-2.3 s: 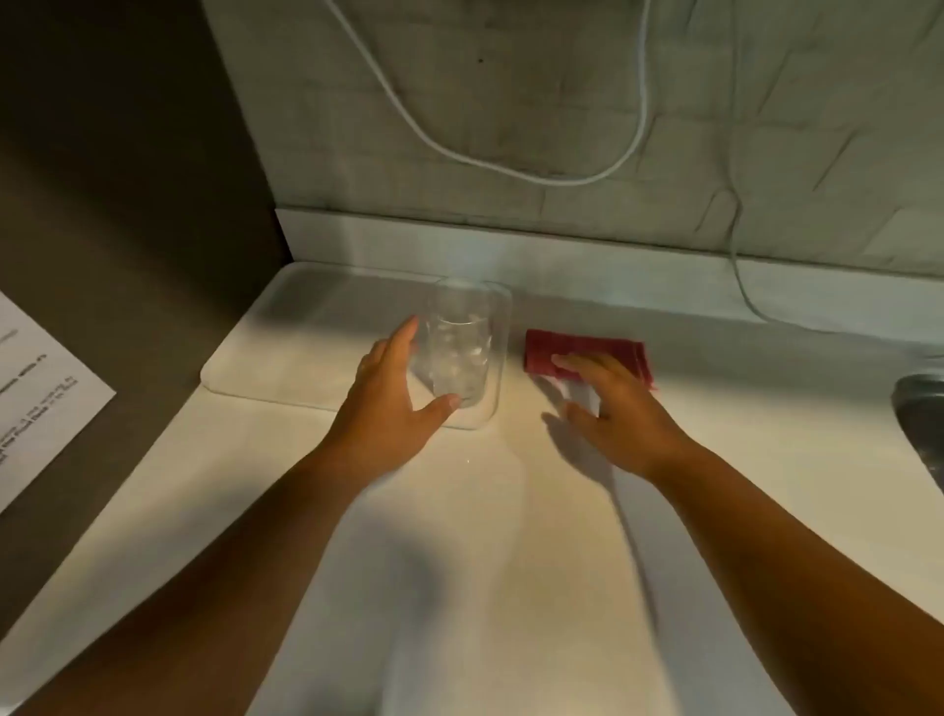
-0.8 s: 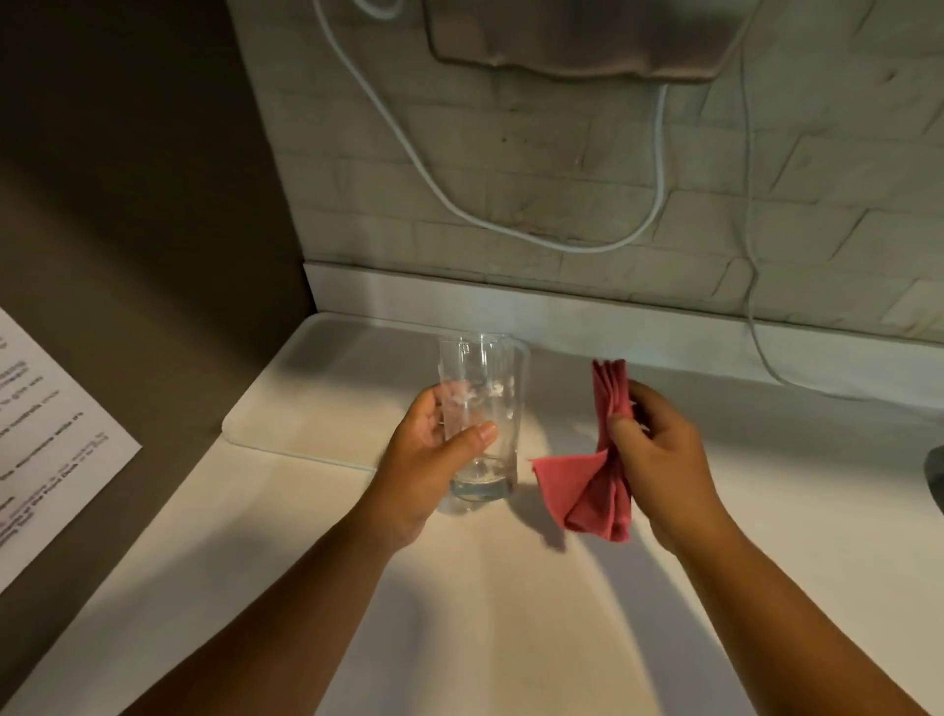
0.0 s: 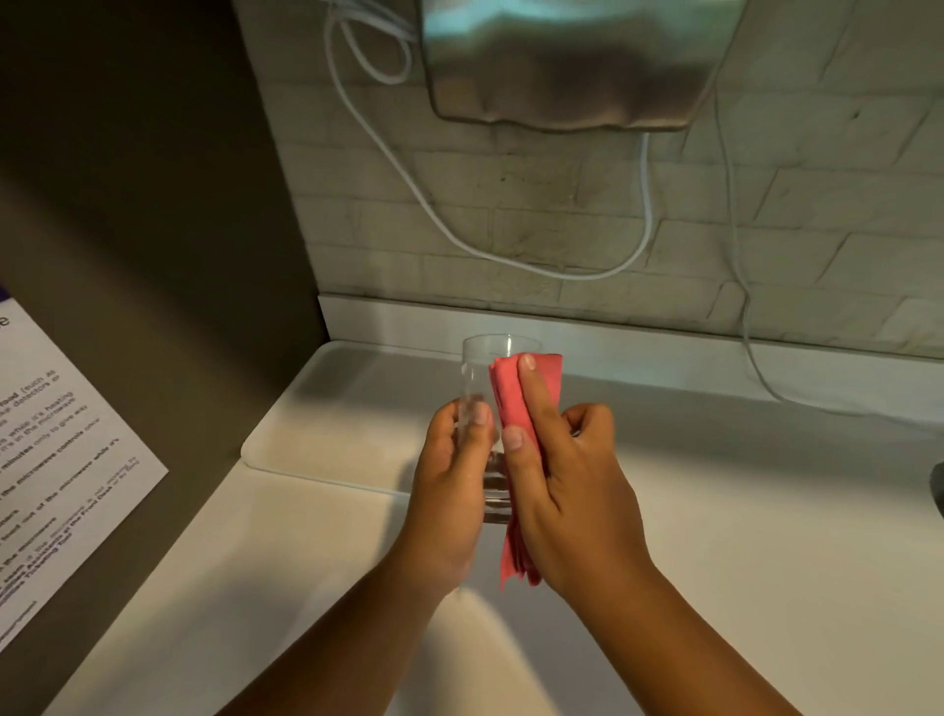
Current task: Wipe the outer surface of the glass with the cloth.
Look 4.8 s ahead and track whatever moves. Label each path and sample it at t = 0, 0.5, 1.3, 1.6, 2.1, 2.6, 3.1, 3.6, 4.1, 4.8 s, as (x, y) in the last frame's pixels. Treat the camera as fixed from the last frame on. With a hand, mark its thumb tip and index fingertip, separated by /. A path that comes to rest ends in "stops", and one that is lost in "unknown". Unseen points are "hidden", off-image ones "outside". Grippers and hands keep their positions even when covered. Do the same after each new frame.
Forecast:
clear drinking glass: (497, 428) (495, 430) (478, 414) (478, 421) (490, 441) (466, 410) (486, 429) (472, 412) (478, 410) (497, 423)
folded pink-red cloth: (524, 450) (526, 428) (514, 455) (516, 444) (513, 444) (502, 494) (518, 420) (505, 456) (520, 438) (538, 415)
left hand: (484, 408)/(504, 395) (484, 407)/(500, 398) (462, 397)/(480, 386) (472, 401)/(479, 390) (479, 420)/(497, 411) (446, 392)/(471, 392) (477, 412)/(490, 399) (464, 396)/(481, 395) (465, 379)/(477, 384) (481, 397)/(494, 398)
right hand: (514, 434)/(528, 358) (512, 394)/(519, 319) (487, 433)/(488, 356) (511, 401)/(517, 333) (490, 422)/(477, 350) (483, 467)/(475, 386) (499, 378)/(500, 310) (481, 435)/(477, 354) (513, 392)/(514, 324) (534, 360)/(533, 301)

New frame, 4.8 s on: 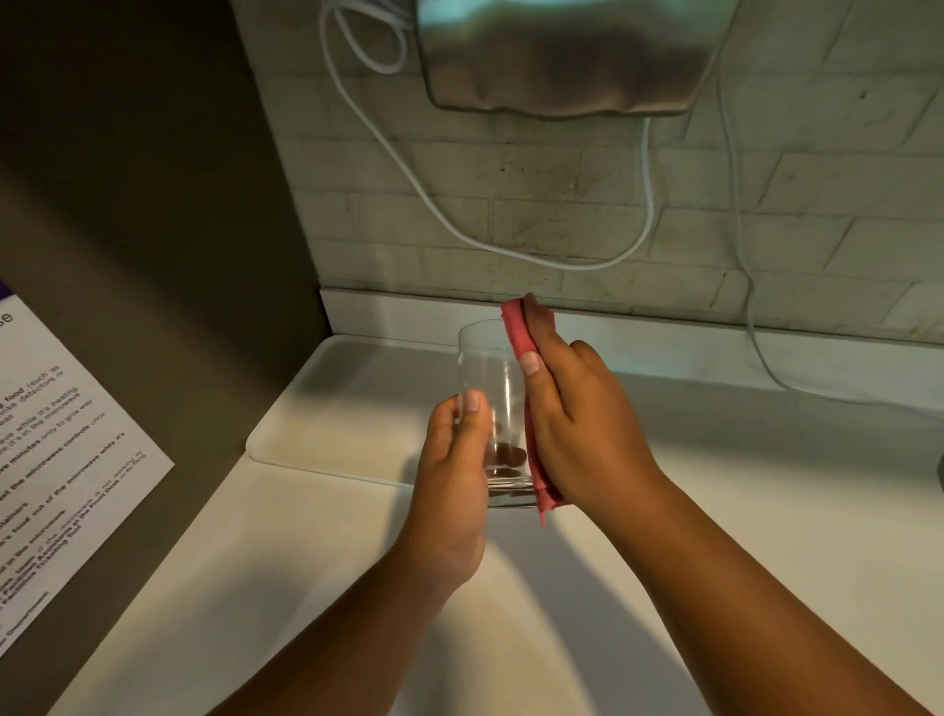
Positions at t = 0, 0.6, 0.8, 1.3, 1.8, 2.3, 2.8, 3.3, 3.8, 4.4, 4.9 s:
clear drinking glass: (497, 413) (477, 403) (477, 401) (469, 409) (488, 416) (473, 401) (465, 382) (496, 408) (481, 395) (456, 388) (472, 390)
folded pink-red cloth: (537, 404) (578, 422) (578, 424) (557, 452) (504, 427) (494, 451) (502, 439) (523, 383) (597, 411) (597, 427) (526, 450)
left hand: (480, 387)/(494, 389) (446, 379)/(521, 386) (433, 374)/(500, 387) (431, 382)/(494, 395) (462, 398)/(521, 400) (444, 386)/(510, 397) (431, 355)/(495, 373) (464, 381)/(513, 391) (467, 378)/(507, 389) (427, 363)/(493, 382) (449, 380)/(511, 403)
right hand: (533, 350)/(531, 290) (587, 368)/(589, 299) (587, 370)/(591, 299) (555, 404)/(551, 321) (473, 399)/(477, 310) (461, 436)/(456, 354) (482, 414)/(475, 336) (503, 335)/(503, 273) (616, 354)/(618, 296) (613, 373)/(612, 314) (504, 436)/(493, 354)

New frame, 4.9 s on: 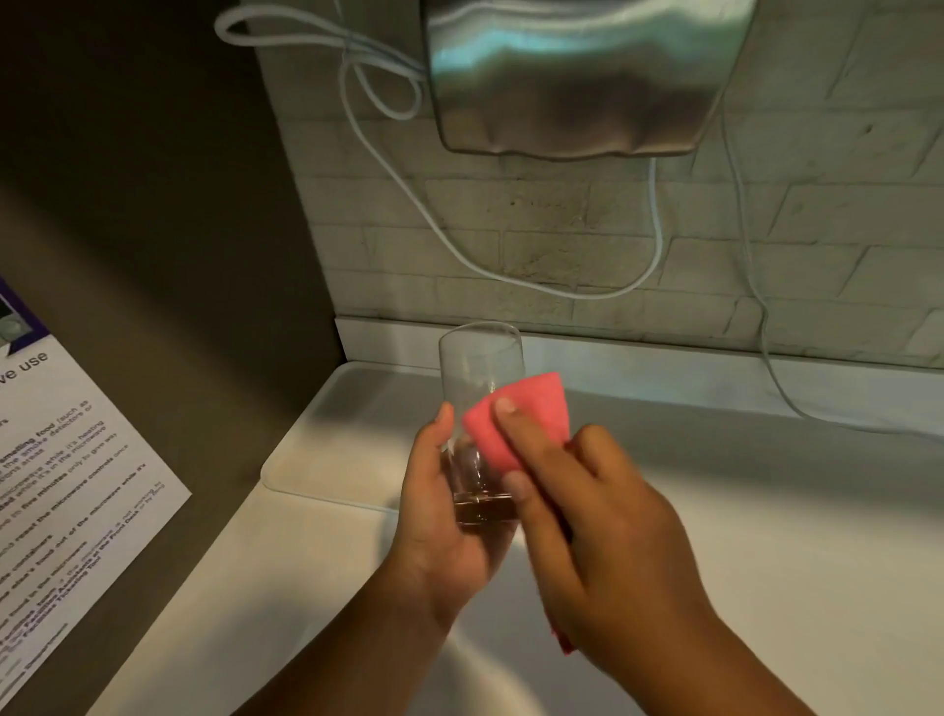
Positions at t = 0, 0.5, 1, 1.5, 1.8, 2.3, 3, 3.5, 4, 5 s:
clear drinking glass: (484, 424) (504, 441) (495, 434) (471, 417) (480, 423) (489, 423) (506, 423) (491, 425) (497, 408) (524, 435)
folded pink-red cloth: (538, 492) (533, 423) (520, 479) (532, 482) (515, 461) (539, 427) (554, 430) (541, 473) (562, 450) (561, 410)
left hand: (461, 413)/(523, 437) (482, 425)/(537, 436) (480, 423)/(528, 429) (453, 394)/(502, 414) (466, 403)/(517, 419) (476, 402)/(507, 412) (501, 401)/(527, 410) (479, 406)/(525, 417) (480, 392)/(518, 402) (526, 408)/(524, 432)
right hand: (516, 477)/(505, 394) (514, 387)/(510, 330) (495, 476)/(480, 412) (505, 468)/(483, 414) (484, 454)/(471, 404) (522, 397)/(507, 362) (531, 403)/(509, 373) (514, 438)/(486, 419) (543, 406)/(533, 373) (532, 386)/(527, 360)

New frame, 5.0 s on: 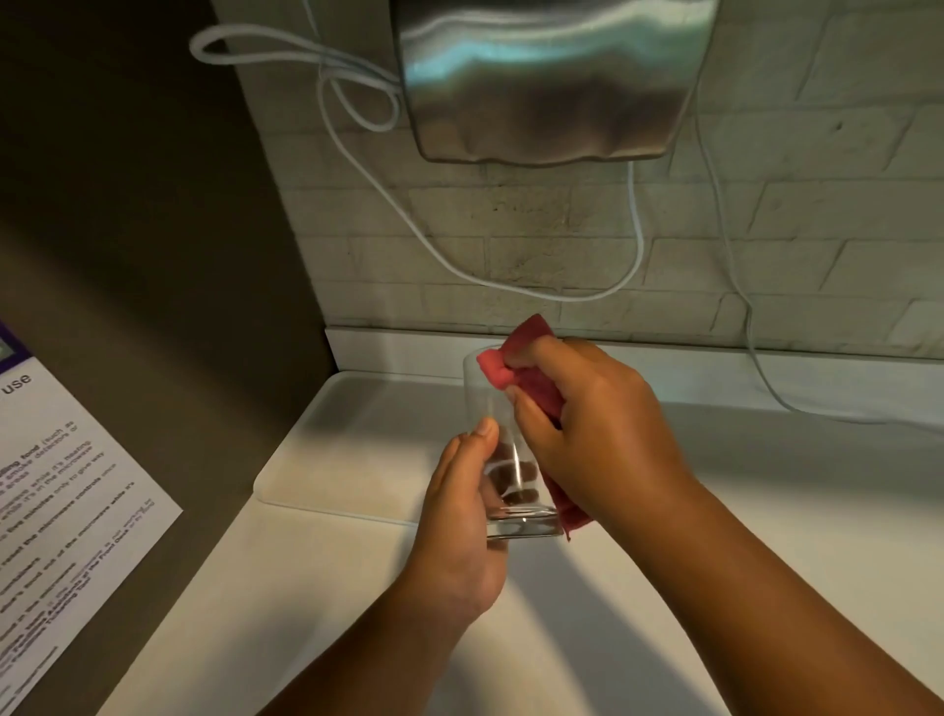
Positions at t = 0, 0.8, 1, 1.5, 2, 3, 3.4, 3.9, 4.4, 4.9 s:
clear drinking glass: (510, 440) (497, 435) (475, 418) (486, 423) (483, 427) (511, 445) (477, 431) (503, 437) (489, 427) (500, 428)
folded pink-red cloth: (544, 413) (575, 405) (613, 416) (598, 477) (599, 480) (539, 431) (512, 504) (537, 413) (501, 458) (533, 416)
left hand: (509, 413)/(512, 437) (477, 421)/(512, 430) (444, 403)/(494, 404) (459, 407)/(507, 411) (457, 410)/(518, 411) (475, 421)/(534, 422) (443, 403)/(498, 420) (474, 415)/(524, 419) (467, 412)/(522, 416) (473, 403)/(504, 408)
right hand: (514, 390)/(509, 365) (561, 344)/(560, 333) (619, 352)/(611, 342) (581, 422)/(573, 405) (586, 431)/(582, 404) (508, 406)/(500, 380) (476, 470)/(464, 456) (507, 362)/(507, 361) (466, 421)/(465, 414) (516, 358)/(507, 345)

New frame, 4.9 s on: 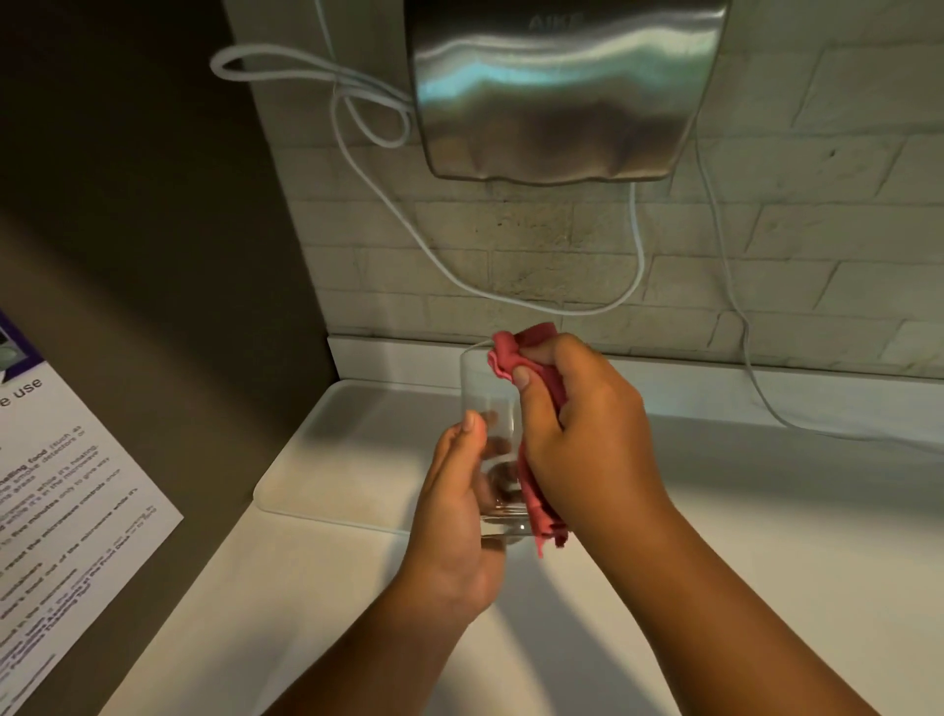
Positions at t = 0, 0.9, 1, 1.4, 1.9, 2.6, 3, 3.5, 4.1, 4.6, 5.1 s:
clear drinking glass: (504, 440) (487, 416) (490, 421) (491, 415) (512, 443) (521, 454) (474, 431) (475, 436) (484, 429) (512, 445) (508, 443)
folded pink-red cloth: (538, 428) (518, 458) (520, 461) (555, 444) (535, 420) (541, 431) (642, 407) (625, 467) (550, 511) (544, 426) (521, 463)
left hand: (479, 415)/(508, 419) (461, 397)/(493, 403) (470, 406)/(496, 405) (458, 393)/(494, 393) (488, 422)/(516, 422) (496, 437)/(525, 433) (444, 402)/(494, 409) (436, 401)/(506, 411) (453, 401)/(525, 414) (476, 418)/(541, 424) (481, 427)/(540, 434)
right hand: (522, 371)/(514, 358) (491, 433)/(483, 407) (490, 433)/(478, 396) (540, 394)/(540, 355) (509, 377)/(504, 336) (515, 390)/(508, 356) (652, 332)/(646, 303) (620, 404)/(612, 366) (529, 494)/(516, 437) (521, 395)/(513, 352) (497, 434)/(482, 392)

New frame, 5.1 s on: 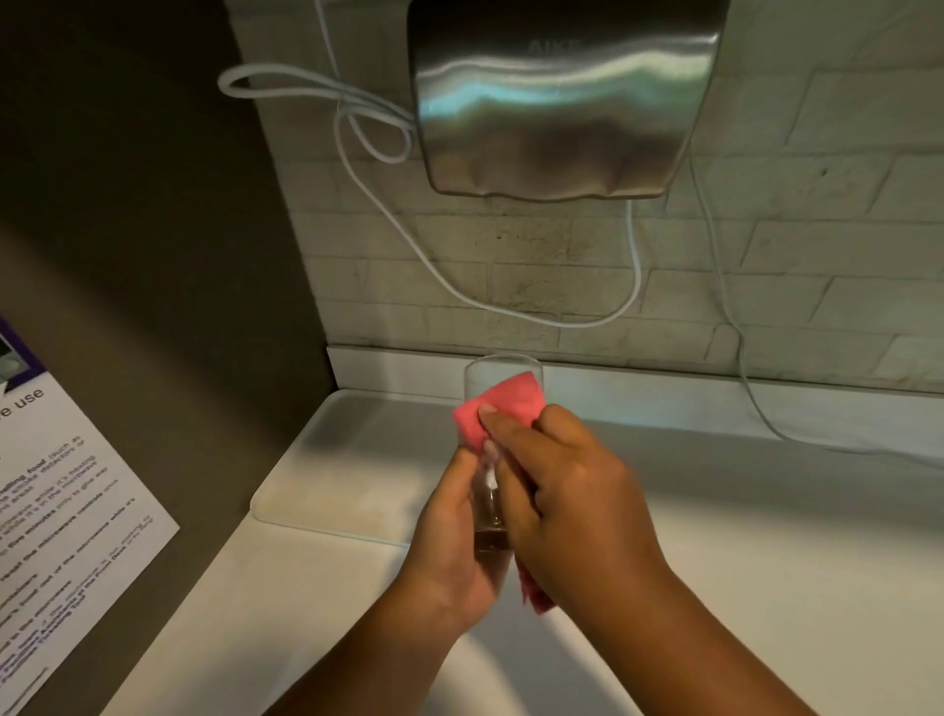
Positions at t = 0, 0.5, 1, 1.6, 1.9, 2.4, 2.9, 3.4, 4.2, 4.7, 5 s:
clear drinking glass: (506, 455) (491, 444) (504, 447) (512, 455) (504, 458) (483, 443) (506, 465) (464, 445) (458, 458) (478, 467) (496, 487)
folded pink-red cloth: (519, 475) (519, 473) (556, 427) (543, 423) (570, 412) (578, 513) (545, 446) (625, 477) (588, 529) (529, 555) (529, 501)
left hand: (479, 439)/(538, 446) (470, 425)/(525, 430) (476, 422)/(522, 419) (481, 428)/(543, 435) (497, 434)/(536, 435) (416, 408)/(479, 411) (452, 433)/(505, 425) (441, 407)/(488, 412) (411, 424)/(496, 430) (403, 431)/(504, 439) (432, 446)/(531, 461)
right hand: (495, 447)/(481, 405) (499, 429)/(493, 397) (539, 375)/(534, 341) (524, 372)/(519, 336) (573, 346)/(567, 312) (556, 458)/(537, 420) (526, 424)/(508, 393) (611, 418)/(605, 384) (573, 471)/(562, 426) (501, 536)/(484, 481) (506, 468)/(493, 421)

